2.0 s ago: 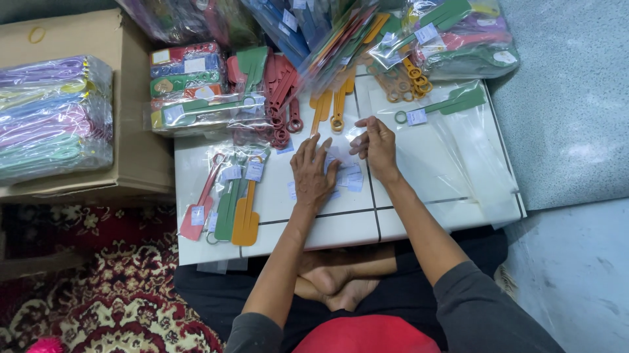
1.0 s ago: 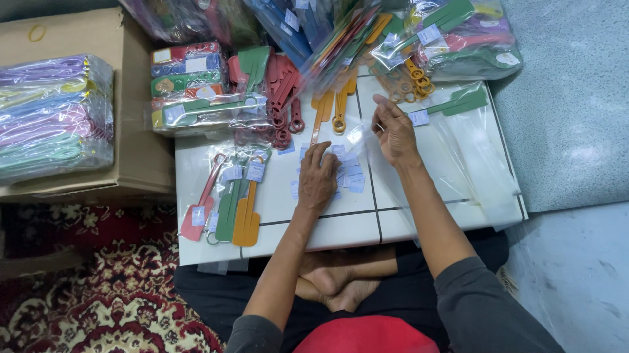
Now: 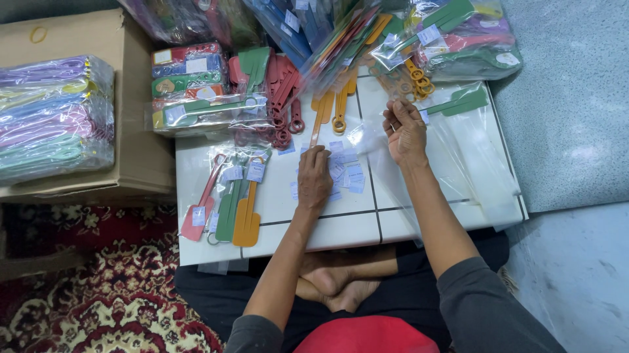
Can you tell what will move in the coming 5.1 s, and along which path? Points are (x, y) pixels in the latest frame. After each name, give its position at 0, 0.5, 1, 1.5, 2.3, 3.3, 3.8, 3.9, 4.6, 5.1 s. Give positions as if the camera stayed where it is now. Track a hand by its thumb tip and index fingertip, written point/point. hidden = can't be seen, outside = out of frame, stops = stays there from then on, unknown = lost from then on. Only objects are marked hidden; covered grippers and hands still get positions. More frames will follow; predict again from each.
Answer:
orange plastic spatula: (319, 115) (319, 115) (319, 115) (319, 115) (319, 115) (319, 115) (319, 118) (321, 122) (334, 146) (331, 148)
clear plastic sleeve: (369, 135) (370, 135) (372, 136) (372, 135) (355, 126) (373, 112) (376, 110) (376, 110) (385, 105) (383, 105)
left hand: (326, 158)/(329, 155) (319, 155)/(321, 153) (318, 153)/(318, 152) (322, 156)/(320, 157) (321, 156)/(320, 147) (332, 158)/(329, 155) (314, 142)/(311, 130) (313, 145)/(309, 134) (326, 161)/(327, 143) (325, 160)/(325, 144)
right hand: (396, 102)/(399, 100) (405, 99)/(405, 101) (404, 101)/(404, 97) (410, 101)/(402, 101) (333, 157)/(336, 142) (360, 131)/(366, 124) (366, 129)/(371, 125) stops

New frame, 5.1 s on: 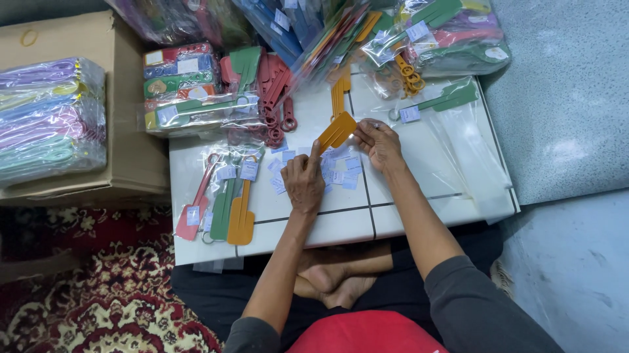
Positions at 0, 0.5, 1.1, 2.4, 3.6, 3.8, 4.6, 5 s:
orange plastic spatula: (323, 144) (324, 144) (325, 148) (329, 148) (332, 148) (332, 146) (328, 130) (328, 129)
left hand: (318, 157)/(317, 141) (320, 158)/(318, 141) (320, 161)/(319, 142) (333, 146)/(324, 136) (335, 144)/(327, 136) (334, 143)/(328, 130) (338, 167)/(337, 163) (335, 179)/(334, 170)
right hand: (359, 122)/(364, 121) (358, 121)/(363, 122) (357, 121)/(361, 123) (359, 118)/(363, 121) (349, 122)/(355, 121) (345, 131)/(351, 124) (357, 119)/(357, 121) (360, 118)/(359, 119)

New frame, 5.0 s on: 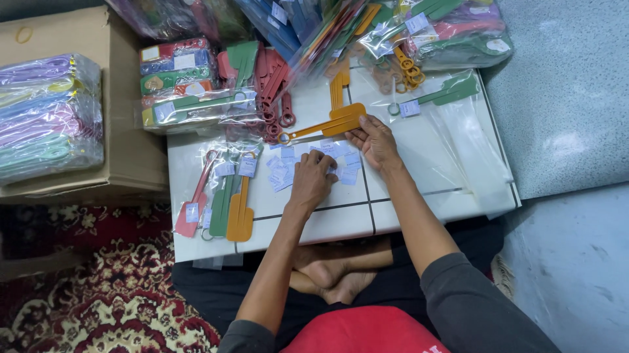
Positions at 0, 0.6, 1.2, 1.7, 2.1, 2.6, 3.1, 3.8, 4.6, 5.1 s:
orange plastic spatula: (326, 126) (326, 125) (325, 126) (326, 126) (327, 125) (325, 127) (324, 128) (323, 129) (337, 143) (339, 144)
small white paper label: hidden hidden (330, 157) (322, 122) (328, 118) (336, 120) (342, 121) (343, 116) (355, 118) (357, 117)
left hand: (334, 176)/(334, 167) (334, 174)/(336, 169) (333, 170)/(332, 167) (325, 128)/(315, 116) (328, 118)/(323, 117) (337, 123)/(328, 125) (341, 122)/(336, 121) (331, 126)/(328, 119) (330, 153)/(339, 135) (337, 153)/(342, 137)
right hand: (359, 114)/(358, 115) (359, 114)/(356, 115) (357, 113)/(356, 115) (355, 113)/(356, 116) (354, 113)/(354, 115) (353, 114)/(353, 117) (351, 115)/(352, 119) (350, 117)/(351, 122) (363, 111)/(360, 105) (373, 95)/(349, 93)

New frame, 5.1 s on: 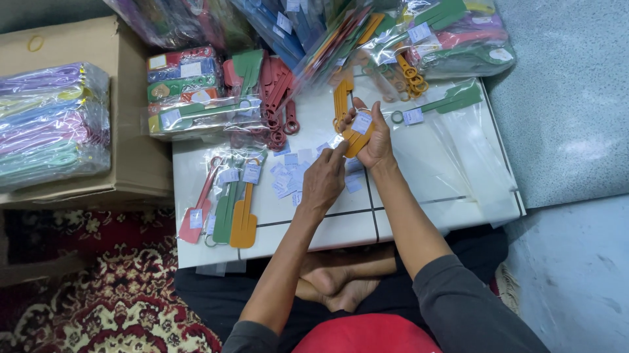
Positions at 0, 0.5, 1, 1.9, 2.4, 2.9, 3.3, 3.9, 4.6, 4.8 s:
orange plastic spatula: (343, 150) (340, 151) (343, 155) (343, 156) (345, 154) (345, 152) (355, 135) (358, 125) (369, 115) (371, 111)
small white paper label: (362, 124) (352, 129) (351, 136) (348, 139) (355, 131) (357, 126) (363, 116) (368, 110) (376, 100) (376, 98)
left hand: (341, 159)/(347, 143) (342, 165)/(349, 142) (342, 176)/(348, 144) (339, 174)/(345, 150) (339, 177)/(347, 149) (329, 180)/(333, 162) (342, 176)/(332, 159) (332, 164)/(326, 161) (344, 158)/(338, 152) (345, 150)/(340, 148)
right hand: (378, 102)/(353, 99) (369, 111)/(341, 110) (382, 105)/(362, 93) (379, 112)/(347, 106) (384, 114)/(347, 107) (362, 117)/(347, 108) (360, 118)/(347, 109) (355, 120)/(346, 109) stops

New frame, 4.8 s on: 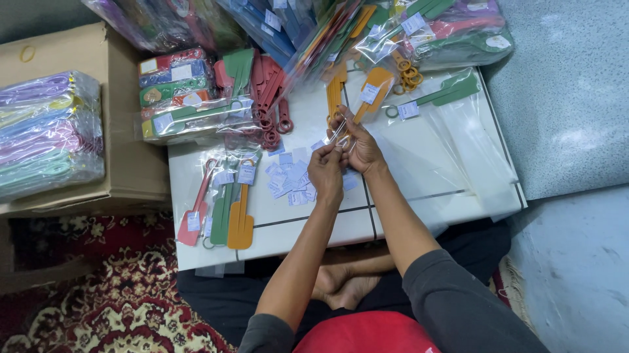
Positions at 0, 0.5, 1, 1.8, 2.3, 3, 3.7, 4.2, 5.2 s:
orange plastic spatula: (366, 106) (367, 101) (375, 91) (376, 95) (377, 100) (370, 105) (230, 180) (246, 193) (246, 193)
clear plastic sleeve: (371, 96) (371, 95) (373, 93) (373, 97) (372, 103) (370, 105) (230, 180) (246, 193) (246, 193)
small white paper label: (370, 93) (369, 93) (371, 92) (365, 101) (364, 106) (357, 112) (224, 190) (238, 201) (238, 201)
left hand: (340, 147)/(335, 145) (343, 144)/(335, 143) (343, 137)/(336, 138) (329, 137)/(323, 138) (315, 140)/(300, 137) (338, 136)/(323, 122) (210, 217)/(204, 215) (304, 156)/(309, 149) (385, 137)/(386, 126)
right hand: (347, 119)/(340, 106) (350, 116)/(338, 106) (349, 118)/(335, 111) (355, 113)/(335, 105) (344, 118)/(332, 110) (343, 121)/(331, 111) (366, 108)/(335, 106) (348, 124)/(340, 132) (399, 144)/(388, 141)

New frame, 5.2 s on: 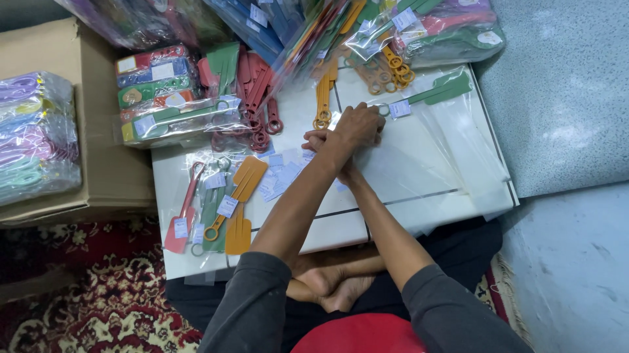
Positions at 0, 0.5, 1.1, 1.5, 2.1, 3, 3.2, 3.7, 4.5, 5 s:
clear plastic sleeve: (398, 157) (398, 158) (400, 157) (395, 150) (342, 138) (335, 125) (334, 122) (345, 133) (341, 134) (339, 126)
left hand: (378, 140)/(379, 128) (372, 147)/(378, 134) (384, 139)/(383, 139) (386, 118)/(392, 115) (324, 109)/(320, 110) (317, 144)/(319, 145) (317, 146)/(321, 148) (293, 143)/(304, 136) (342, 167)/(313, 128) (328, 137)/(322, 142)
right hand: (392, 147)/(381, 144) (404, 165)/(394, 158) (341, 129)/(334, 118) (336, 129)/(329, 115) (325, 140)/(316, 130) (328, 130)/(325, 123) (333, 129)/(342, 108) (336, 128)/(332, 134) (344, 118)/(339, 126) (350, 119)/(354, 115)

